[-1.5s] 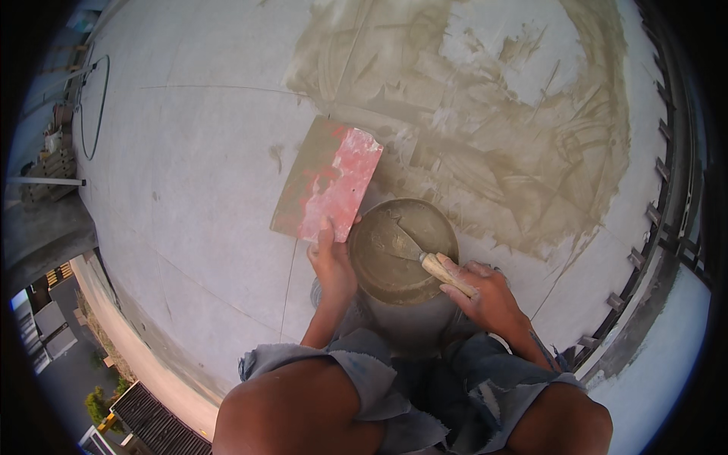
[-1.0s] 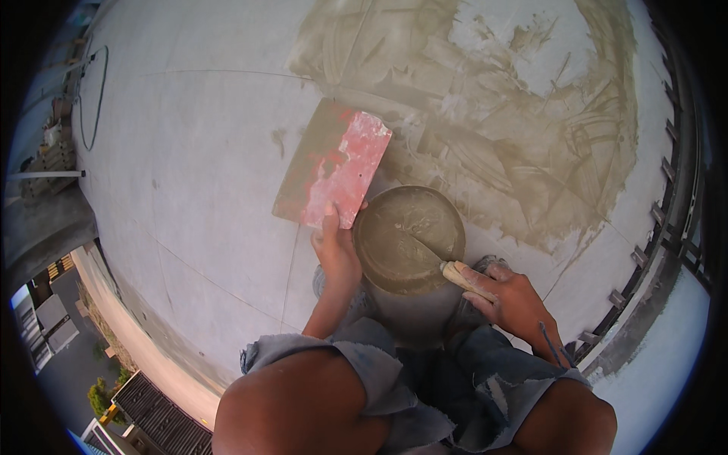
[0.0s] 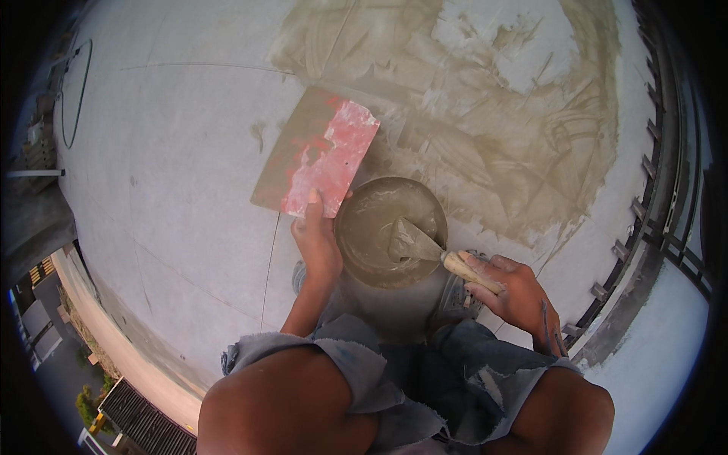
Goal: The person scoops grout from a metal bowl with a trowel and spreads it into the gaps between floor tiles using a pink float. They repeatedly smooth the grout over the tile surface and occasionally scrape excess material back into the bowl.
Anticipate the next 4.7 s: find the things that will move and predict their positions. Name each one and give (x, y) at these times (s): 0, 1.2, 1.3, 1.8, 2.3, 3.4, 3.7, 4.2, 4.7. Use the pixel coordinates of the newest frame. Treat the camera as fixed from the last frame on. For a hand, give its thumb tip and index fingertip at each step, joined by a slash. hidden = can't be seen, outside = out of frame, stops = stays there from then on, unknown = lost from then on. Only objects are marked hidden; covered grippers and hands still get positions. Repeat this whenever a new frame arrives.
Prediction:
pink flat float: (315, 152) (314, 151) (311, 152) (441, 186) (470, 207) (476, 205) (463, 201) (451, 180) (421, 105)
round metal bowl: (391, 232) (391, 232) (391, 232) (391, 232) (391, 232) (370, 228) (359, 231) (344, 217) (276, 184)
wooden-handled trowel: (445, 257) (433, 257) (430, 254) (484, 242) hidden hidden hidden (387, 226) (339, 163)
left hand: (311, 192)/(330, 185) (310, 190)/(334, 187) (306, 195)/(328, 191) (417, 238)/(426, 247) (404, 246)/(399, 271) (321, 233)/(339, 219) (307, 239)/(331, 221) (289, 250)/(306, 222) (229, 214)/(243, 196)
right hand: (472, 289)/(465, 254) (460, 289)/(455, 253) (459, 289)/(453, 254) (478, 262)/(488, 211) (485, 237)/(484, 228) (479, 233)/(475, 221) (473, 230)/(467, 221) (474, 205)/(463, 210) (455, 122)/(439, 126)

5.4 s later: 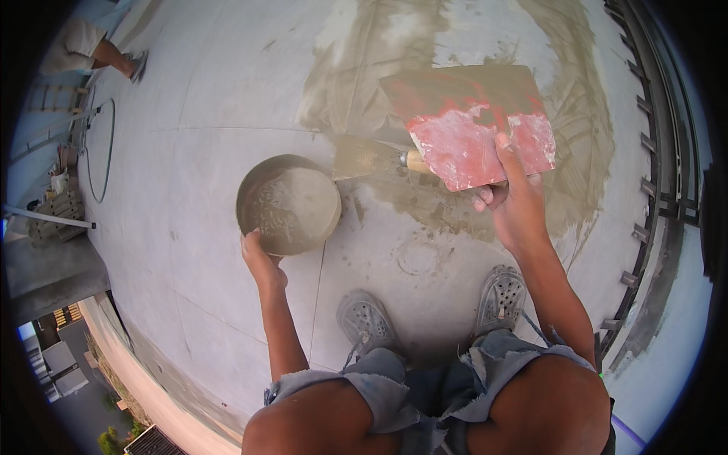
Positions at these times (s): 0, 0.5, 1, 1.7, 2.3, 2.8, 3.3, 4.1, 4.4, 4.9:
pink flat float: (473, 123) (500, 132) (512, 144) (513, 145) (509, 147) (506, 149) (504, 151) (541, 184) (551, 186) (575, 179)
round metal bowl: (289, 206) (286, 197) (286, 193) (278, 204) (283, 200) (282, 197) (282, 195) (468, 225) (486, 216) (479, 225)
wooden-handled trowel: (405, 160) (431, 163) (445, 168) (449, 170) (445, 172) (443, 174) (439, 178) (498, 215) (513, 213) (515, 214)
left hand: (254, 231)/(258, 222) (248, 216)/(254, 214) (246, 213)/(252, 211) (241, 226)/(245, 220) (242, 223)/(247, 217) (243, 222)/(245, 214) (242, 220)/(246, 211) (428, 219)/(426, 214) (449, 210)/(441, 207) (454, 222)/(433, 216)
right hand: (502, 136)/(488, 140) (529, 147)/(515, 151) (539, 160)/(525, 161) (540, 161)/(527, 160) (536, 162)/(523, 161) (532, 164)/(520, 163) (531, 166)/(517, 167) (561, 195)/(551, 195) (568, 201)/(561, 197) (602, 197)/(594, 184)

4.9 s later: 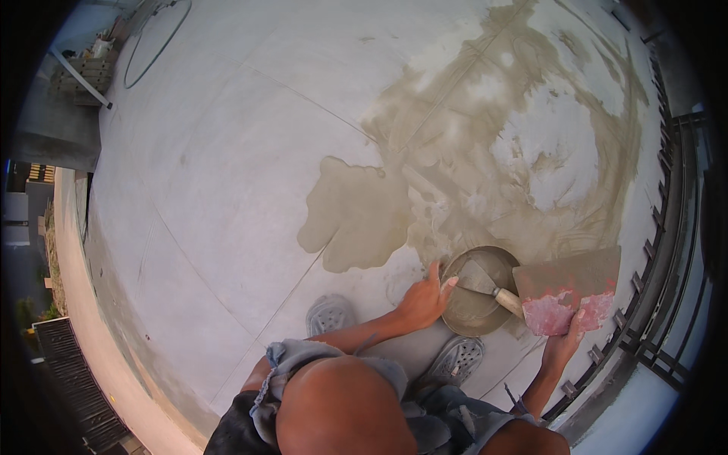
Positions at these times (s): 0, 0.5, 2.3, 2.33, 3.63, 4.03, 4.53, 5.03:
pink flat float: (565, 289) (507, 232) (390, 268) (389, 267) (410, 107) (374, 167) (385, 300) (358, 316)
left hand: (453, 279)/(435, 265) (374, 319)/(377, 302) (353, 341)/(358, 338) (353, 341)/(358, 339) (357, 325)/(353, 330) (337, 332)/(341, 350) (329, 354)/(344, 366) (290, 353)/(307, 344)
right hand: (581, 312)/(578, 300) (525, 234)/(536, 213) (409, 272)/(440, 255) (407, 271)/(438, 254) (403, 93)/(383, 69) (411, 181)/(390, 163) (391, 329)/(367, 317) (354, 346)/(338, 325)

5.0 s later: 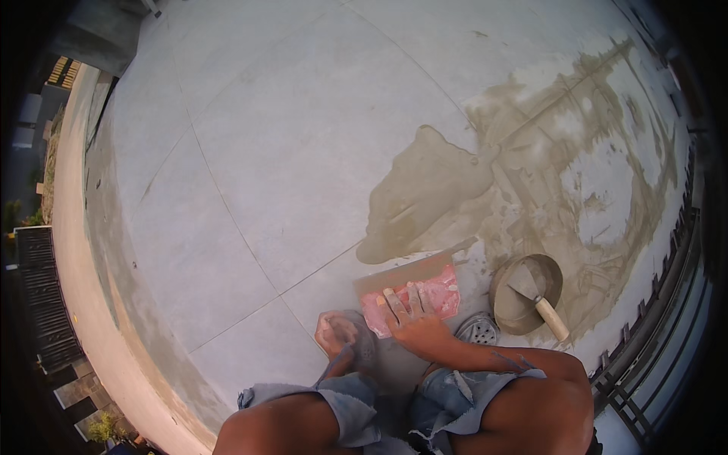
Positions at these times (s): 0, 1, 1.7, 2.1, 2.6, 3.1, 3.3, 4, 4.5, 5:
pink flat float: (409, 293) (420, 265) (459, 214) (472, 219) (434, 141) (405, 156) (419, 165) (541, 190) (429, 258) (539, 178)
left hand: (320, 319)/(336, 313) (310, 318)/(325, 306) (312, 310)/(329, 302) (314, 309)/(332, 303) (348, 310)/(353, 304) (345, 309)/(351, 305) (347, 309)/(352, 305) (343, 308)/(352, 306) stops
right hand: (397, 324)/(387, 299) (404, 283)/(404, 250) (448, 238)/(440, 211) (466, 242)/(459, 224) (464, 135)/(435, 131) (417, 157)/(408, 157) (444, 164)/(426, 158) (557, 178)/(568, 164) (454, 263)/(451, 255) (548, 162)/(558, 149)

